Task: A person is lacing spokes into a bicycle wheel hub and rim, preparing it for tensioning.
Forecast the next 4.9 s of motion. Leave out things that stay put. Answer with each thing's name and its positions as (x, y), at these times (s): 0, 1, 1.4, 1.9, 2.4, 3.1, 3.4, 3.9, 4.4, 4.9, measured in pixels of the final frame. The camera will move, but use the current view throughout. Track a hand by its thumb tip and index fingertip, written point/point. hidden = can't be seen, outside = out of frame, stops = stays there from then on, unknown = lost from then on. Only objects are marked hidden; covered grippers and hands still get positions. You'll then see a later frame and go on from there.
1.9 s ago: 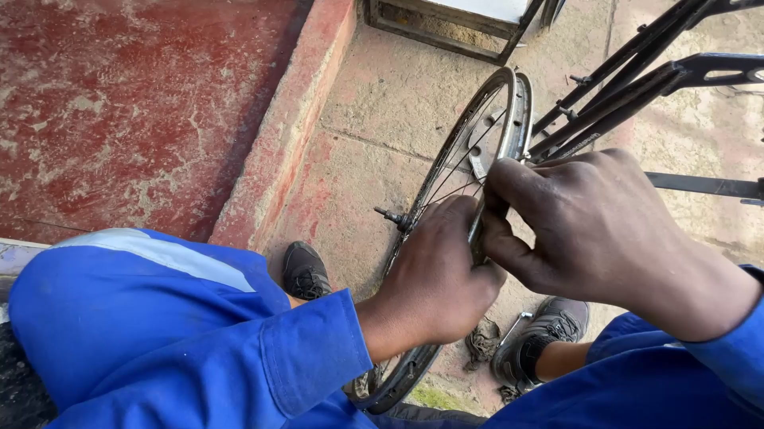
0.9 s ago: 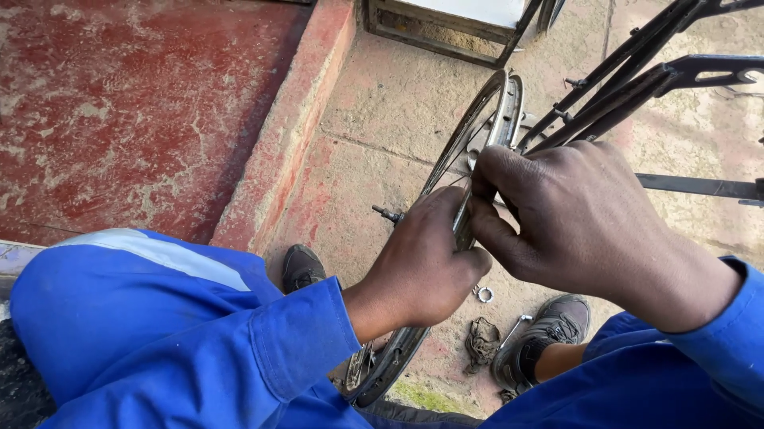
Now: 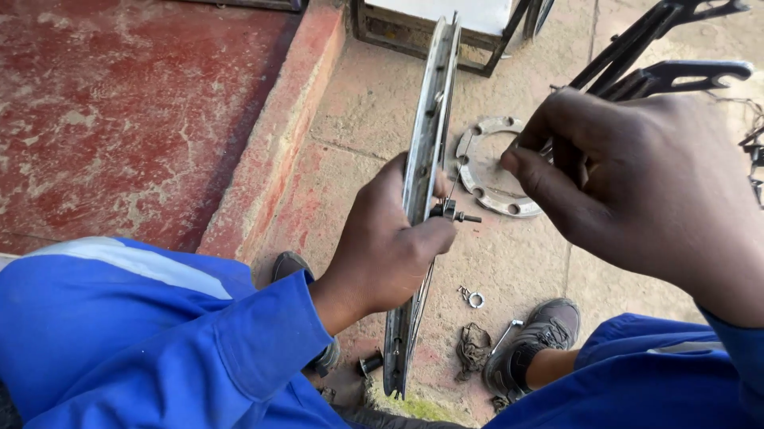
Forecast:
spoked metal bicycle wheel: (424, 209) (428, 253) (425, 255) (429, 254) (430, 254) (428, 257) (428, 256) (424, 256) (433, 256) (442, 243)
left hand: (443, 228)/(438, 204) (479, 265)/(466, 209) (464, 255)/(450, 239) (460, 255)/(444, 244) (460, 257)/(450, 242) (457, 256)/(445, 244) (458, 255)/(444, 245) (454, 245)/(442, 233) (466, 269)/(455, 251) (465, 278)/(473, 225)
right hand: (505, 156)/(537, 163) (455, 230)/(447, 241) (452, 229)/(441, 241) (477, 248)/(464, 259) (486, 254)/(464, 260) (484, 255)/(467, 261) (489, 257)/(474, 266) (489, 257)/(494, 271) (468, 254)/(456, 265) (481, 238)/(493, 242)

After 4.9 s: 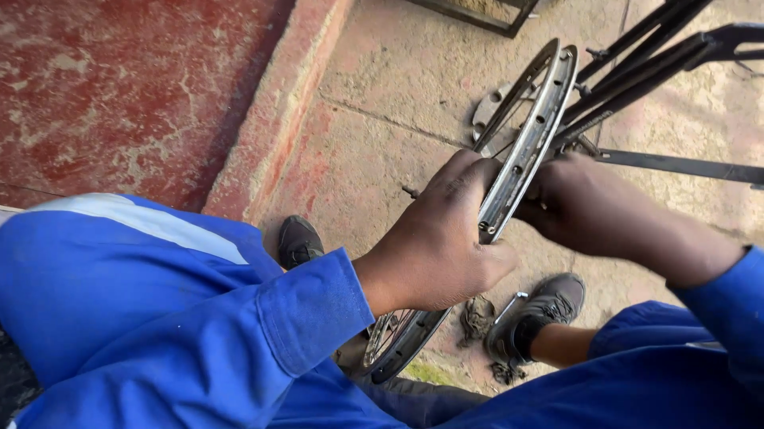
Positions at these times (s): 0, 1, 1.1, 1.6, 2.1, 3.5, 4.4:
spoked metal bicycle wheel: (469, 211) (455, 174) (455, 175) (457, 177) (451, 181) (454, 233) (454, 228)
left hand: (499, 248)/(511, 192) (476, 195)/(475, 167) (479, 196)/(465, 174) (485, 199)/(482, 169) (483, 201)/(477, 171) (515, 251)/(526, 210) (506, 256)/(509, 217)
right hand: (507, 207)/(519, 213) (477, 253)/(477, 257) (478, 254)/(478, 256) (488, 259)/(486, 254) (485, 242)/(490, 254) (567, 194)/(574, 191) (525, 179)/(546, 194)

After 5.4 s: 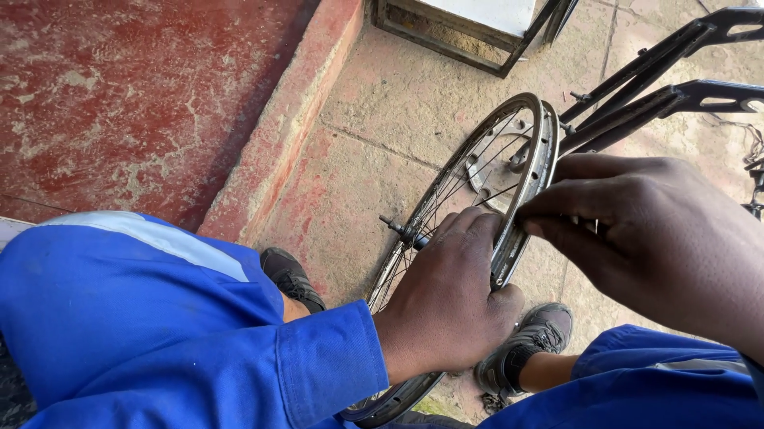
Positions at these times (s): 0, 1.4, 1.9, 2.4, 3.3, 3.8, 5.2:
right hand: (528, 218)/(518, 224) (523, 232)/(531, 225) (523, 222)/(533, 221) (524, 229)/(530, 226) (525, 230)/(531, 225) (521, 228)/(535, 229) (527, 223)/(542, 233)

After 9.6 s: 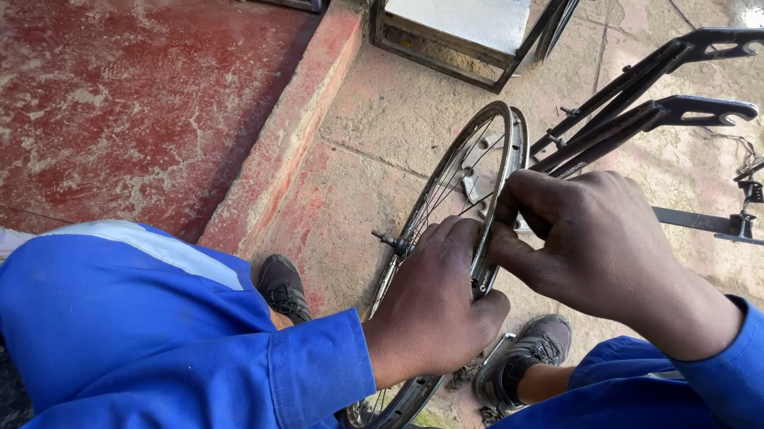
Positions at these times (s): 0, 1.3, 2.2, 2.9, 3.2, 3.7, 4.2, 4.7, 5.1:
spoked metal bicycle wheel: (434, 265) (435, 263) (433, 264) (434, 266) (432, 267) (426, 259) (429, 259) (428, 259) (425, 243)
left hand: (490, 295)/(489, 253) (491, 286)/(490, 239) (488, 288)/(484, 245) (488, 297)/(485, 253) (485, 292)/(482, 258) (481, 271)/(474, 239) (478, 272)/(476, 237) (489, 260)/(475, 239) (483, 243)/(489, 203)
right hand: (496, 230)/(520, 238) (532, 235)/(505, 228) (508, 227)/(511, 229) (508, 236)/(519, 236) (501, 225)/(526, 236) (508, 222)/(496, 213) (497, 223)/(500, 208) (491, 223)/(501, 207) (502, 200)/(489, 160)

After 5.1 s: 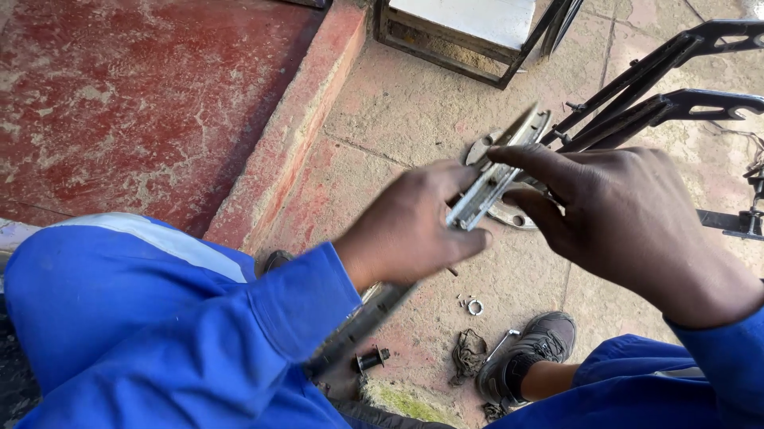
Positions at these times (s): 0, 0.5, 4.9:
spoked metal bicycle wheel: (430, 238) (456, 253) (458, 302)
left hand: (489, 238)/(494, 199) (464, 295)/(488, 255) (429, 369)/(465, 287)
right hand: (507, 195)/(495, 155) (529, 273)/(538, 255) unknown

